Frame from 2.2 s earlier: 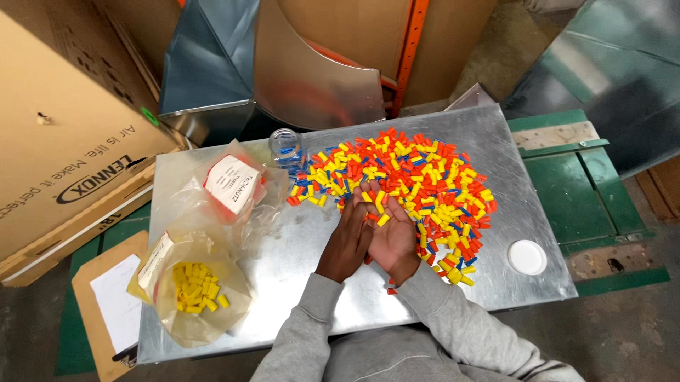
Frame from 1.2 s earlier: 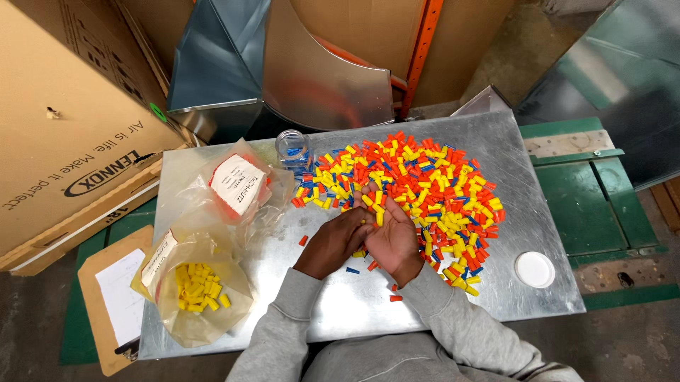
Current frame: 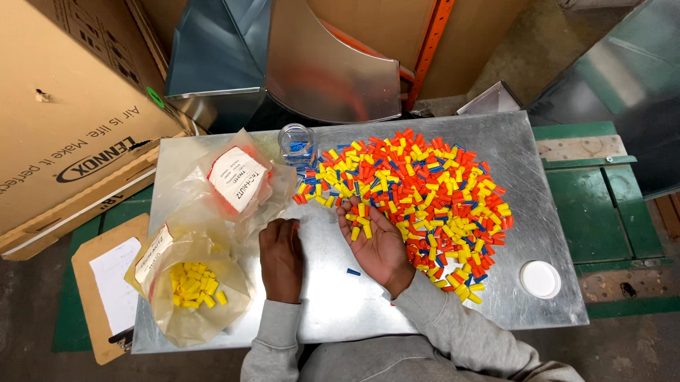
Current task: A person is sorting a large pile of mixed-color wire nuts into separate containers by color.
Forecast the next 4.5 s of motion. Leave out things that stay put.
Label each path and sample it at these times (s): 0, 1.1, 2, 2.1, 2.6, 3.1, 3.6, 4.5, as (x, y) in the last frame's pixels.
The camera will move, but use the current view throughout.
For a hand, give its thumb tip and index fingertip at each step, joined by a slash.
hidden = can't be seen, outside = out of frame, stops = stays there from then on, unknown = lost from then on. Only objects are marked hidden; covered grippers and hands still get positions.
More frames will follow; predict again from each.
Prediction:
handful of yellow wire nuts: (359, 221) (367, 231) (366, 235) (366, 236) (363, 237) (356, 242) (264, 308) hidden
left hand: (290, 231)/(297, 221) (362, 233)/(356, 209) (357, 231)/(357, 209) (357, 232)/(358, 210) (346, 226)/(341, 207) (294, 226)/(266, 212) (256, 324)/(256, 326) (333, 298)/(327, 286)
right hand: (372, 208)/(353, 198) (372, 210)/(354, 203) (373, 214)/(361, 211) (371, 215)/(360, 211) (370, 214)/(350, 208) (364, 218)/(338, 212) (260, 273)/(232, 290) (321, 284)/(311, 283)

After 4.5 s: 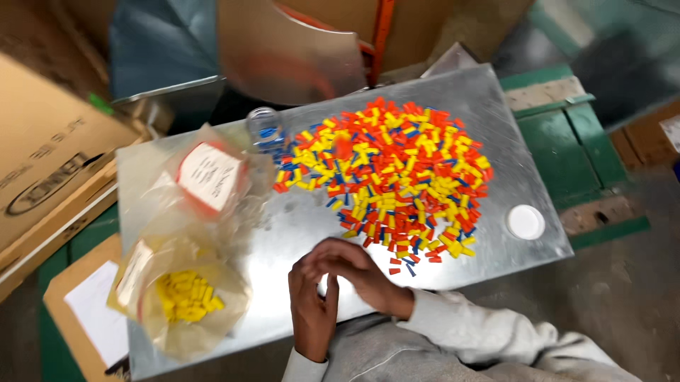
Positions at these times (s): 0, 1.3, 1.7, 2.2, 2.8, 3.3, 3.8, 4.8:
handful of yellow wire nuts: hidden (430, 281) (418, 262) (427, 266) (429, 245) (431, 247) (424, 241) (408, 239)
left hand: (331, 277)/(323, 267) (372, 234)/(380, 221) (410, 252)/(408, 241) (390, 203)/(392, 191) (407, 209)/(410, 193) (392, 219)/(402, 202) (390, 217)/(404, 200) (411, 221)/(412, 209)
right hand: (317, 265)/(306, 267) (432, 262)/(419, 260) (437, 250)/(410, 236) (437, 247)/(415, 241) (445, 227)/(422, 215) (448, 229)/(427, 221) (438, 223)/(420, 218) (422, 219)/(407, 213)

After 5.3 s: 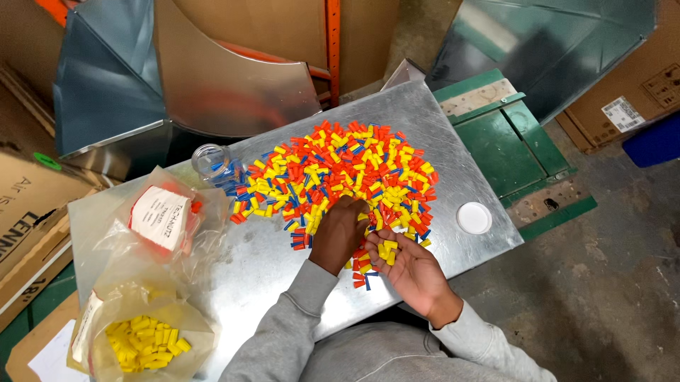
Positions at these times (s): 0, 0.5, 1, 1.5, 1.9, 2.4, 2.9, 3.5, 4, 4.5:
handful of yellow wire nuts: (388, 250) (386, 248) (371, 252) (309, 282) (218, 356) hidden hidden hidden hidden hidden
left hand: (364, 219)/(369, 209) (362, 225)/(366, 214) (348, 231)/(349, 225) (283, 310)/(288, 282) outside (264, 374)/outside (273, 286)/(276, 271) (323, 226)/(318, 200) (320, 224)/(327, 214) (319, 218)/(324, 209)
right hand: (398, 235)/(382, 230) (397, 232)/(381, 231) (384, 232)/(366, 233) (310, 261)/(297, 261) (208, 331)/(198, 353) (146, 316)/(137, 319) (288, 270)/(280, 268) (354, 230)/(345, 222) (354, 229)/(342, 224) (345, 224)/(326, 221)

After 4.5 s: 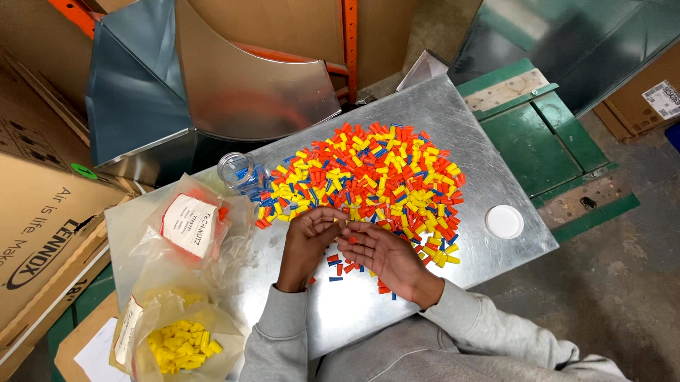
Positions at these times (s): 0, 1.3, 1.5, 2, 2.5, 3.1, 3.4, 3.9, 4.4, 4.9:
handful of yellow wire nuts: hidden hidden (395, 243) (391, 243) (385, 245) (300, 317) (218, 367) hidden hidden hidden
left hand: (340, 224)/(346, 215) (404, 250)/(406, 236) (385, 236)/(394, 226) (348, 221)/(351, 200) (337, 216)/(342, 201) (291, 357)/(296, 347) outside outside/(256, 369) (294, 222)/(284, 204) (291, 217)/(285, 213)
right hand: (366, 230)/(347, 226) (388, 231)/(383, 229) (395, 226)/(384, 224) (393, 226)/(382, 225) (387, 230)/(374, 227) (292, 301)/(287, 312) (210, 354)/(195, 370) (255, 327)/(228, 327) (349, 293)/(334, 306) (358, 270)/(347, 270)

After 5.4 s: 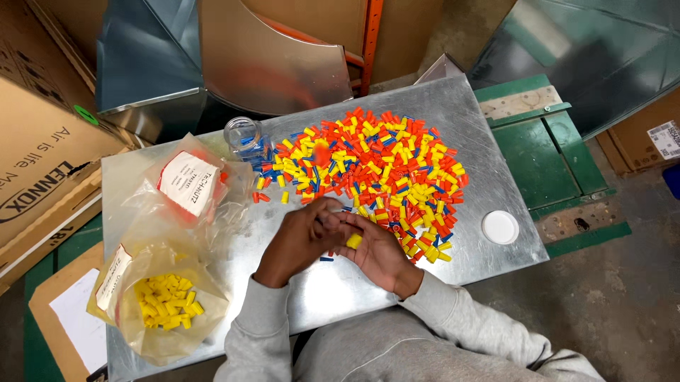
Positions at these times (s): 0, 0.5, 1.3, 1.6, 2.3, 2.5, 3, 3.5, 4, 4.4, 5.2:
handful of yellow wire nuts: (354, 242) (354, 242) (337, 227) (332, 230) (223, 303) (171, 311) hidden hidden hidden hidden hidden
handful of orange wire nuts: hidden hidden hidden hidden hidden hidden hidden hidden hidden (369, 249) (384, 267)
left hand: (341, 237)/(343, 214) (309, 177)/(306, 157) (327, 207)/(334, 187) (329, 246)/(340, 208) (249, 324)/(251, 346) (268, 337)/(267, 347) (311, 297)/(305, 289) (368, 269)/(364, 253) (378, 262)/(378, 243) (372, 255)/(372, 239) (355, 245)/(346, 222)
right hand: (358, 217)/(339, 215) (359, 221)/(341, 222) (347, 206)/(325, 205) (337, 213)/(320, 211) (213, 290)/(197, 297) (157, 292)/(147, 292) (256, 289)/(242, 281) (397, 279)/(395, 268) (381, 266)/(377, 244) (378, 256)/(377, 238) (388, 258)/(370, 257)

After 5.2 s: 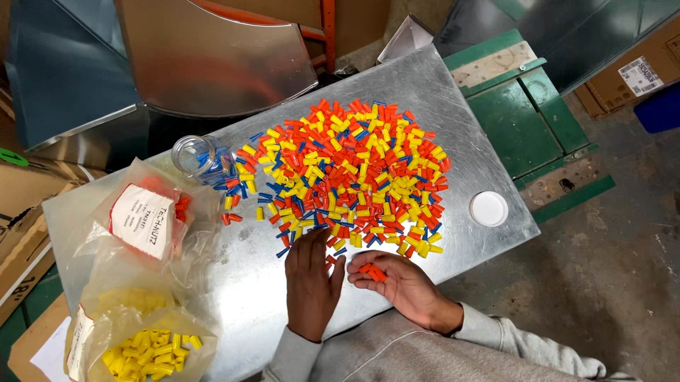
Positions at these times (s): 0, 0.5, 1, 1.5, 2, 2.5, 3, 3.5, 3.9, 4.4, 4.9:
handful of orange wire nuts: (373, 273) (366, 272) (363, 271) (345, 262) (349, 254) (292, 267) hidden hidden hidden hidden hidden
left hand: (339, 255)/(325, 232) (337, 246)/(326, 228) (327, 237)/(323, 229) (292, 221)/(307, 233) (338, 244)/(335, 235) (235, 304)/(246, 283) (213, 323)/(214, 300) (309, 256)/(305, 239) (343, 186)/(333, 164) (361, 179)/(350, 163) (344, 168)/(351, 168)
right hand: (375, 262)/(357, 264) (365, 266)/(349, 265) (362, 262)/(347, 262) (345, 246)/(326, 248) (345, 231)/(330, 233) (292, 243)/(273, 251) (167, 184)/(127, 202) (263, 225)/(252, 219) (374, 199)/(367, 192) (383, 195)/(377, 187) (379, 199)/(366, 190)

